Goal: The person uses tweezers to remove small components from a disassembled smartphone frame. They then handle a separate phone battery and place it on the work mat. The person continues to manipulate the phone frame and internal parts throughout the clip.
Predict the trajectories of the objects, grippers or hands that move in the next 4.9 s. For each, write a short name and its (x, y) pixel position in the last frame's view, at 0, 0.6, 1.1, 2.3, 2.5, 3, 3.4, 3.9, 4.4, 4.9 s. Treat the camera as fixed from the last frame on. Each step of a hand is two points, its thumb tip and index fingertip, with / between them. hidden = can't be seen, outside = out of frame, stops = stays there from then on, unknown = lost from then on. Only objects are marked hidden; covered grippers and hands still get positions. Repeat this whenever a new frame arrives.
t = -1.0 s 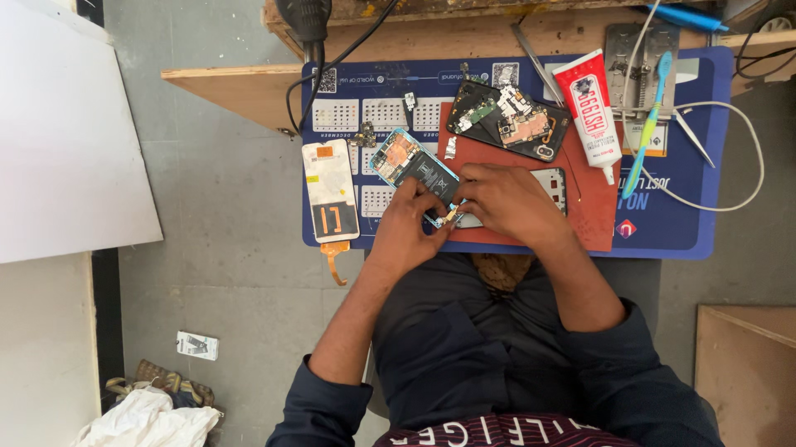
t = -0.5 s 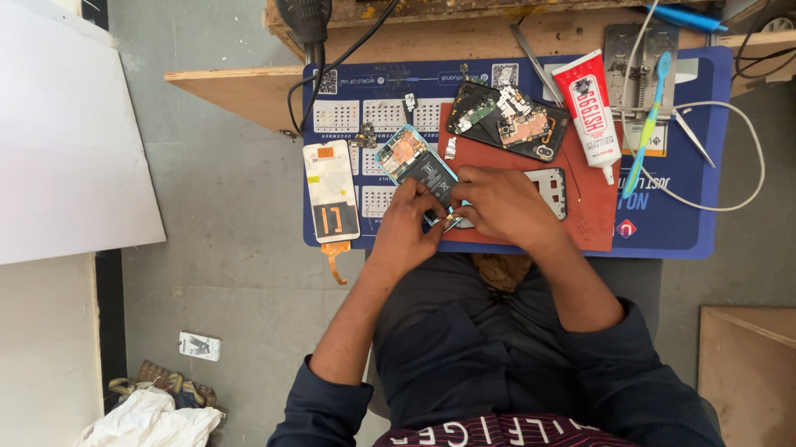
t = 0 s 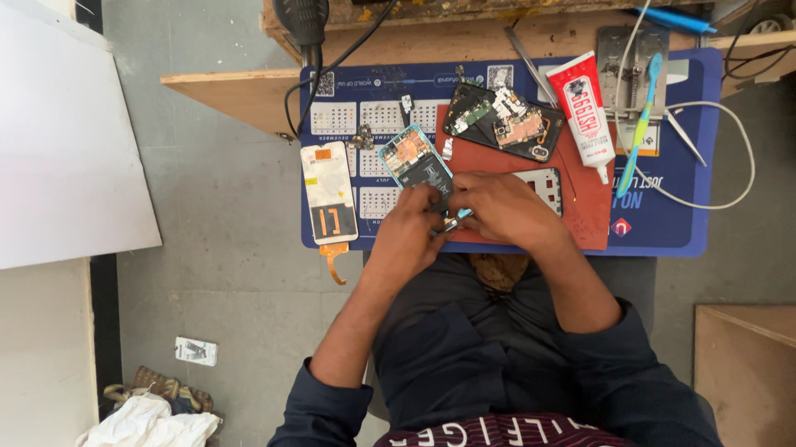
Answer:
blue phone frame with battery: (424, 174) (421, 165) (417, 165) (424, 176) (423, 176) (406, 165) (414, 149) (399, 161) stops
left hand: (446, 239)/(441, 231) (439, 219)/(436, 217) (426, 203)/(426, 200) (420, 208)/(423, 203) (425, 210)/(427, 210) (417, 212)/(417, 225) (409, 201)/(411, 190) (392, 194)/(386, 160) (397, 187)/(389, 165) (403, 188)/(390, 165)
right hand: (459, 231)/(458, 216) (452, 216)/(454, 209) (450, 201)/(442, 194) (449, 205)/(445, 199) (447, 213)/(443, 204) (440, 203)/(436, 143) (440, 196)/(453, 124) (433, 204)/(432, 150) (432, 210)/(428, 150) (431, 210)/(429, 149)

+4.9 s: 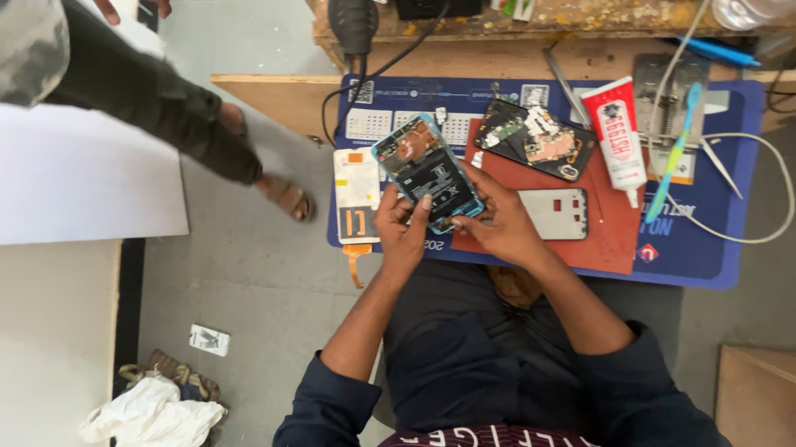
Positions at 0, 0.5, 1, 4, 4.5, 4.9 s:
blue phone frame with battery: (428, 174) (423, 173) (423, 174) (433, 197) (432, 184) (422, 187)
black phone screen panel: hidden hidden hidden outside (468, 158) (453, 173)
left hand: (428, 196)/(418, 174) (424, 197)/(413, 173) (423, 199)/(413, 175) (435, 207)/(412, 174) (426, 189)/(412, 167) (407, 185)/(391, 153)
right hand: (454, 221)/(457, 161) (459, 212)/(454, 165) (452, 222)/(453, 165) outside (458, 193)/(476, 128) (435, 202)/(464, 136)

